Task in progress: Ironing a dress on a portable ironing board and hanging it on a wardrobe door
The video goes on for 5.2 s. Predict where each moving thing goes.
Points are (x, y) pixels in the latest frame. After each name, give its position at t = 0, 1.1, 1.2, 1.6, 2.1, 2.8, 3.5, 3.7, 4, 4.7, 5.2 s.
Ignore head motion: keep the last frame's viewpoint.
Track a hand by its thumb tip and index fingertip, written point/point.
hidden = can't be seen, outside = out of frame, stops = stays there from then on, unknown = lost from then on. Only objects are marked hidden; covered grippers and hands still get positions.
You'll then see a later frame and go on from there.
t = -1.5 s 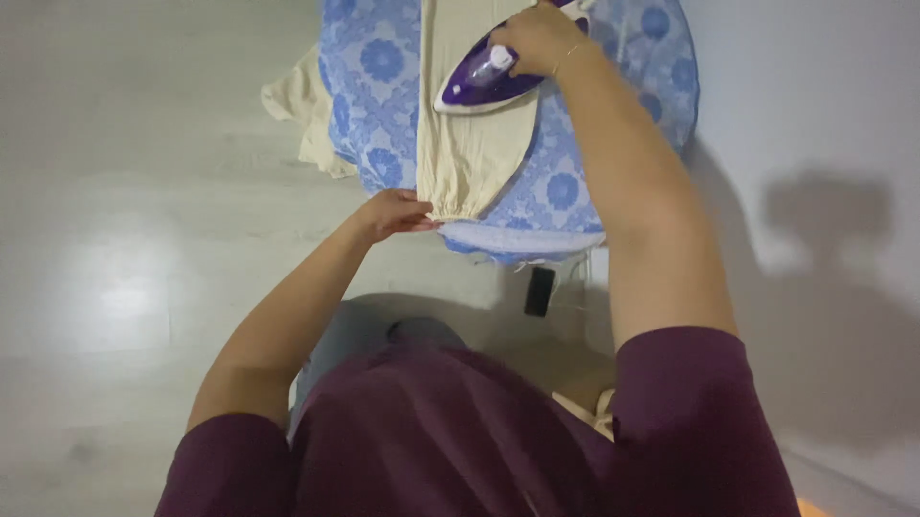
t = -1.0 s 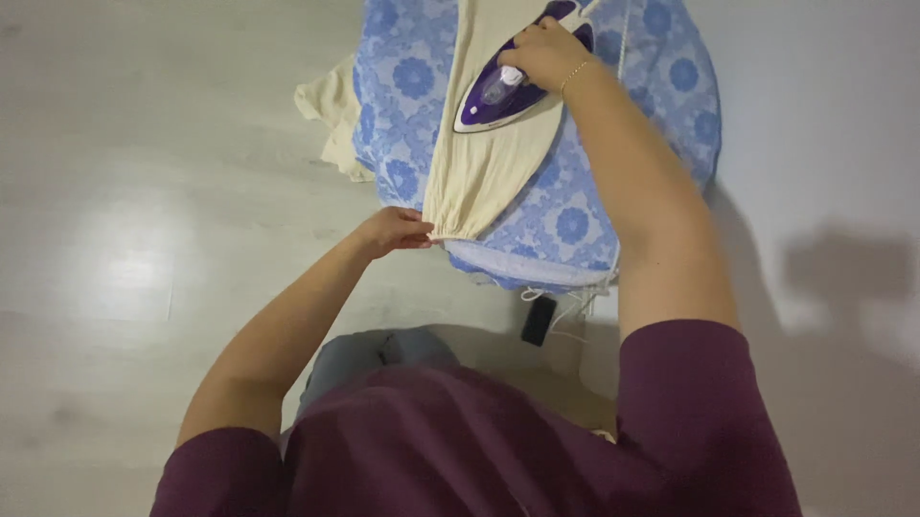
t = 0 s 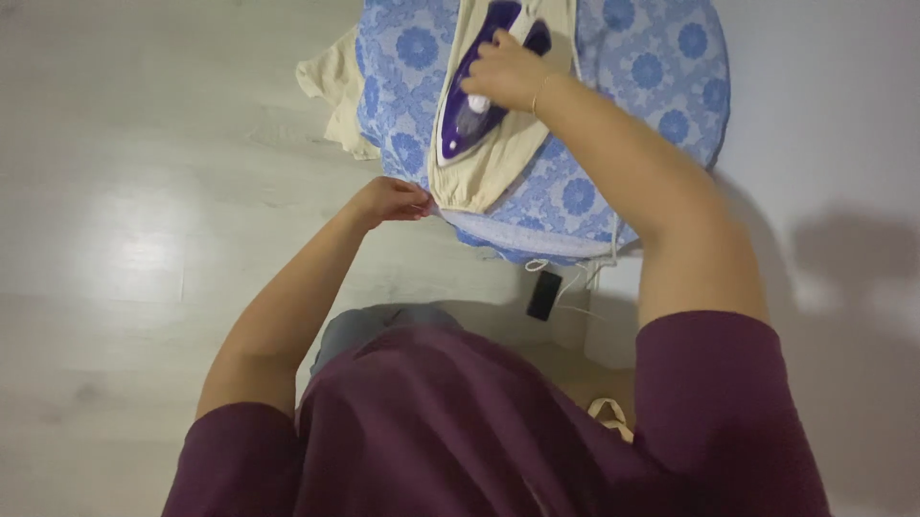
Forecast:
purple and white iron: (486, 80) (570, 56) (561, 76) (561, 97) (537, 128) (704, 27) (689, 57) stops
cream long-sleeved dress: (500, 146) (489, 78) (484, 75) (485, 75) (482, 65) (503, 62) (496, 54) (490, 44) (494, 37) (412, 38) (356, 8)
left hand: (428, 196)/(429, 201) (430, 125)/(427, 128) (431, 125)/(430, 126) (435, 121)/(432, 121) (426, 114)/(421, 111) (432, 115)/(426, 117) (426, 115)/(418, 116) (425, 110)/(415, 106) (437, 88)/(433, 87) outside outside
right hand: (496, 94)/(481, 95) (549, 79)/(535, 86) (545, 111)/(523, 113) (517, 121)/(520, 122) (497, 146)/(499, 148) (657, 46)/(697, 25) (642, 75)/(664, 86) (605, 113)/(624, 126) (529, 90)/(537, 101) outside (329, 62)/(335, 45)

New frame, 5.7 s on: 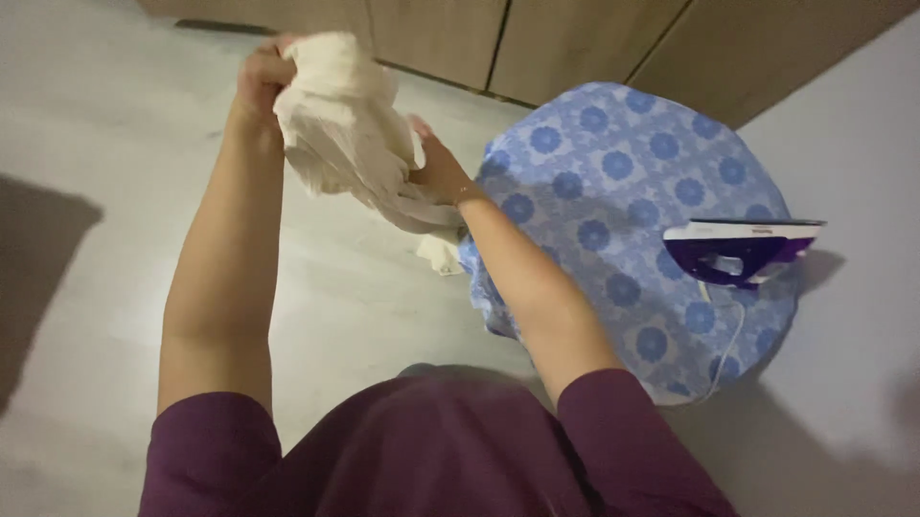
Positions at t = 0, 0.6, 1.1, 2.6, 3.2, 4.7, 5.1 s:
cream long-sleeved dress: (352, 136) (308, 189) (322, 175) (335, 165) (351, 138) (396, 68) (459, 58)
left hand: (307, 66)/(301, 59) (106, 126)/(107, 126) (266, 89)/(271, 76) (249, 106)/(284, 73) (305, 74)/(285, 54) unknown
right hand: (393, 174)/(406, 121) (334, 110)/(338, 102) unknown

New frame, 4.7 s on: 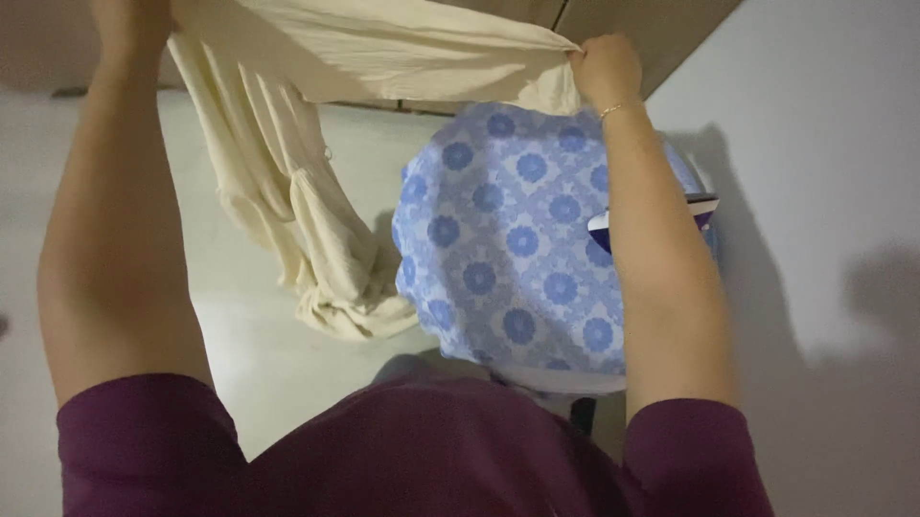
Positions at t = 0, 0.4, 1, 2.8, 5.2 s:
purple and white iron: (647, 224) (647, 224) (647, 224) (665, 225) (674, 175)
cream long-sleeved dress: (287, 122) (349, 104) (475, 65) (462, 181) (449, 153)

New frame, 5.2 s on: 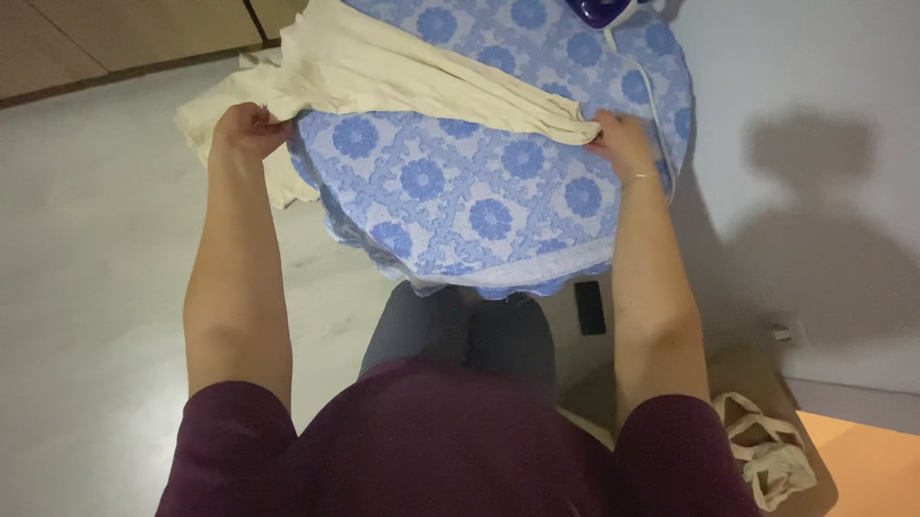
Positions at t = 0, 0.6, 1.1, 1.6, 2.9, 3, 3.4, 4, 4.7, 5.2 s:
cream long-sleeved dress: (352, 79) (344, 83) outside outside (388, 85) stops
left hand: (257, 112)/(267, 108) (248, 90)/(259, 97) outside/(233, 8) outside (437, 153)/(442, 146) (437, 156)/(447, 145) (433, 177)/(448, 164) (484, 187)/(502, 182) (420, 165)/(437, 147) (400, 151)/(413, 143)
right hand: (588, 113)/(585, 122) (574, 77)/(576, 92) outside outside (701, 122)/(698, 143) (713, 119)/(714, 152) (698, 144)/(702, 161) (680, 138)/(675, 129) (682, 157)/(696, 157) (671, 135)/(672, 155)

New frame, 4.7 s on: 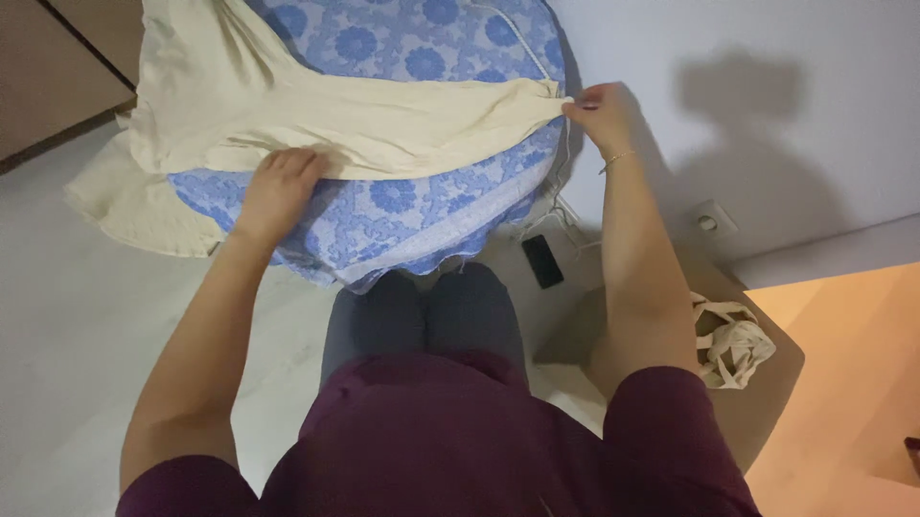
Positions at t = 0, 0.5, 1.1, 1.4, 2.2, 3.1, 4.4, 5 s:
purple and white iron: outside outside outside outside outside (401, 95) (322, 150) (389, 144)
cream long-sleeved dress: (259, 112) (258, 108) (260, 106) (260, 113) (250, 112) (241, 125) (223, 129) (235, 131)
left hand: (314, 183)/(324, 161) (288, 175)/(298, 163) (290, 183)/(302, 164) (285, 187)/(295, 175) (203, 172)/(235, 189) (217, 169)/(230, 180) (210, 175)/(226, 190) (207, 176)/(222, 188)
right hand: (564, 102)/(578, 98) (552, 85)/(562, 105) (570, 49)/(584, 77) (563, 75)/(577, 102) outside (404, 91)/(407, 58) (318, 159)/(324, 131) (380, 141)/(395, 110)

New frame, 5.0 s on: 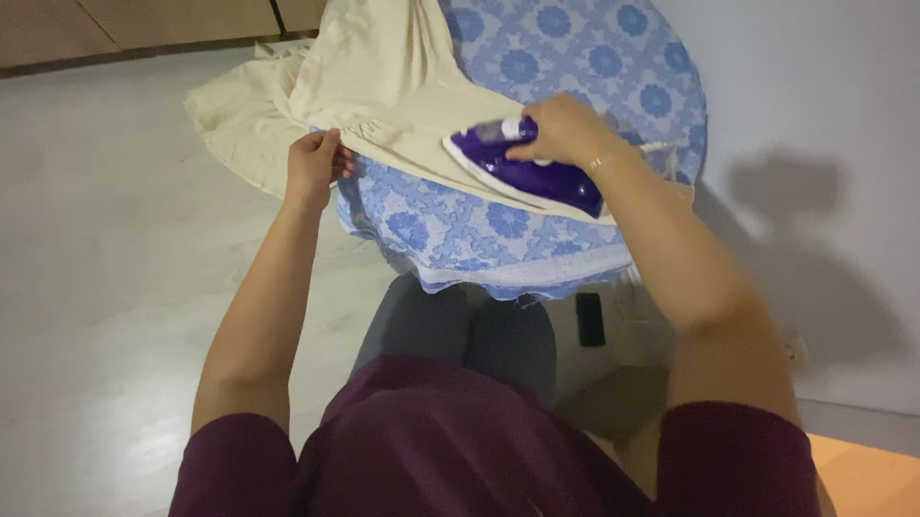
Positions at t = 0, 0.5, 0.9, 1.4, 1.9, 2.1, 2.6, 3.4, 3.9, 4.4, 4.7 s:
purple and white iron: (526, 167) (502, 151) (517, 135) (534, 151) (515, 127) (506, 119) (537, 146) (510, 119) (502, 110) (456, 121) (506, 119)
cream long-sleeved dress: (377, 101) (367, 95) (383, 88) (409, 118) (404, 114) (401, 110) (395, 87) (382, 76) (379, 76) (366, 80) (376, 80)
left hand: (336, 131)/(343, 147) (336, 131)/(344, 151) (348, 99)/(345, 114) (455, 75)/(450, 71) (456, 67)/(452, 70) (426, 48)/(436, 47) (388, 116)/(373, 164) (354, 93)/(350, 114) (352, 98)/(355, 110) (346, 106)/(351, 122) (347, 105)/(352, 122)
right hand: (508, 157)/(532, 134) (483, 145)/(511, 125) (493, 122)/(526, 108) (519, 136)/(548, 121) (496, 108)/(529, 94) (486, 99)/(521, 87) (515, 126)/(546, 108) (491, 104)/(521, 85) (484, 105)/(512, 83) (442, 127)/(454, 101) (491, 122)/(515, 100)

